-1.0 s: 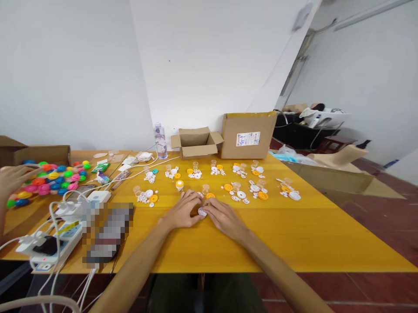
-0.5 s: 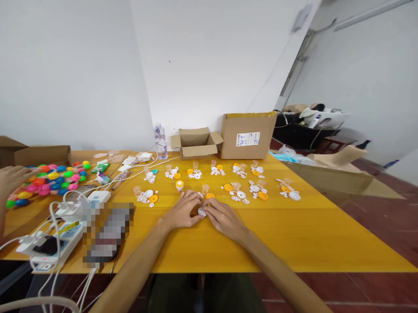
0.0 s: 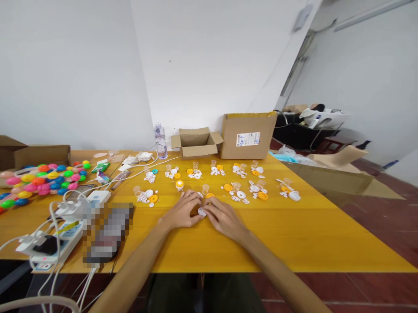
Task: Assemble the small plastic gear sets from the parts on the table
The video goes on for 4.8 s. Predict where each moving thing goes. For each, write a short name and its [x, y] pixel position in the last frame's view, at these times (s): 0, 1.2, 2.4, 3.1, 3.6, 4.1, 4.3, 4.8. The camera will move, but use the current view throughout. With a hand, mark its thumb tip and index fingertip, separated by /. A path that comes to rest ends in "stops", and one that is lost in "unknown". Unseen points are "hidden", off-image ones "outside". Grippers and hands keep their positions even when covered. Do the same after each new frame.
left hand: [203, 216]/[203, 212] [204, 216]/[204, 212] [203, 215]/[203, 212] [203, 215]/[203, 212] [203, 216]/[203, 212] [202, 216]/[204, 212] [202, 217]/[204, 212] [193, 198]/[196, 199]
right hand: [205, 211]/[200, 213] [204, 209]/[202, 214] [204, 209]/[201, 215] [204, 209]/[201, 215] [204, 209]/[201, 214] [209, 203]/[205, 206] [210, 201]/[206, 204] [213, 199]/[209, 202]

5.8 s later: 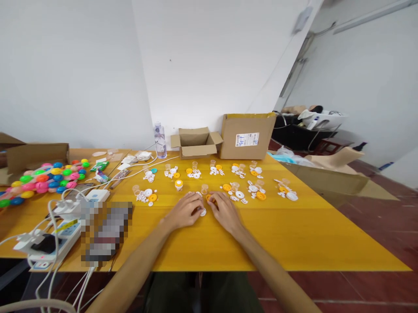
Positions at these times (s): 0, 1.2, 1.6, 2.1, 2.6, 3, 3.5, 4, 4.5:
orange gear disc: [209, 197] [210, 198] [210, 198] [208, 198] [205, 202] [205, 205] stops
left hand: [201, 209]/[204, 214] [201, 210]/[203, 213] [201, 217]/[203, 208] [202, 216]/[203, 205] [203, 215]/[203, 201] [204, 215]/[204, 201] [204, 214]/[205, 201] stops
right hand: [210, 201]/[208, 204] [212, 197]/[211, 201] [211, 197]/[211, 202] [211, 198]/[210, 203] [206, 206]/[207, 205] [204, 208]/[206, 207] stops

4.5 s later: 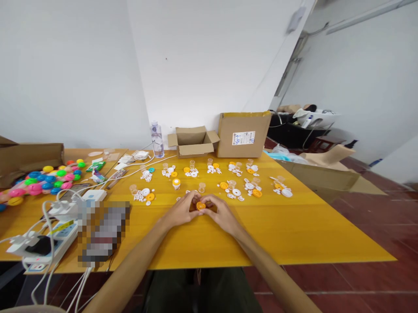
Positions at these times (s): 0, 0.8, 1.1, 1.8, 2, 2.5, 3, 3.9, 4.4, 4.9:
left hand: [203, 212]/[203, 202] [203, 212]/[202, 202] [202, 212]/[202, 202] [200, 209]/[201, 200] [201, 209]/[201, 200] [201, 212]/[202, 198] [180, 194]/[182, 192] [190, 198]/[191, 199] [195, 197]/[193, 193] [195, 194]/[193, 193]
right hand: [200, 209]/[201, 207] [198, 210]/[200, 207] [198, 210]/[200, 207] [197, 208]/[199, 204] [197, 208]/[198, 204] [200, 205]/[201, 200] [202, 194]/[200, 195] [198, 195]/[197, 197] [199, 194]/[197, 198] [197, 195]/[198, 195]

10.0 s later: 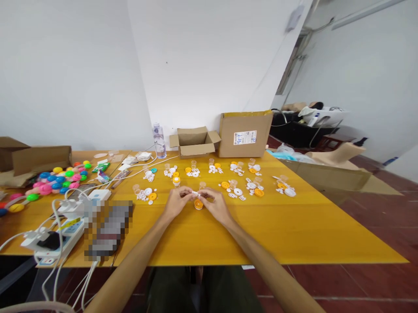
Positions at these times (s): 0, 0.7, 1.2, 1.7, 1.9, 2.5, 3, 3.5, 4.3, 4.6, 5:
left hand: [196, 194]/[195, 196] [196, 195]/[194, 196] [196, 194]/[194, 196] [195, 193]/[192, 192] [193, 193]/[193, 190] [188, 194]/[194, 191] [187, 193]/[192, 196] [194, 193]/[194, 189] [197, 194]/[198, 193] stops
right hand: [197, 196]/[194, 198] [197, 197]/[195, 198] [197, 196]/[195, 198] [196, 195]/[195, 192] [198, 192]/[197, 192] stops

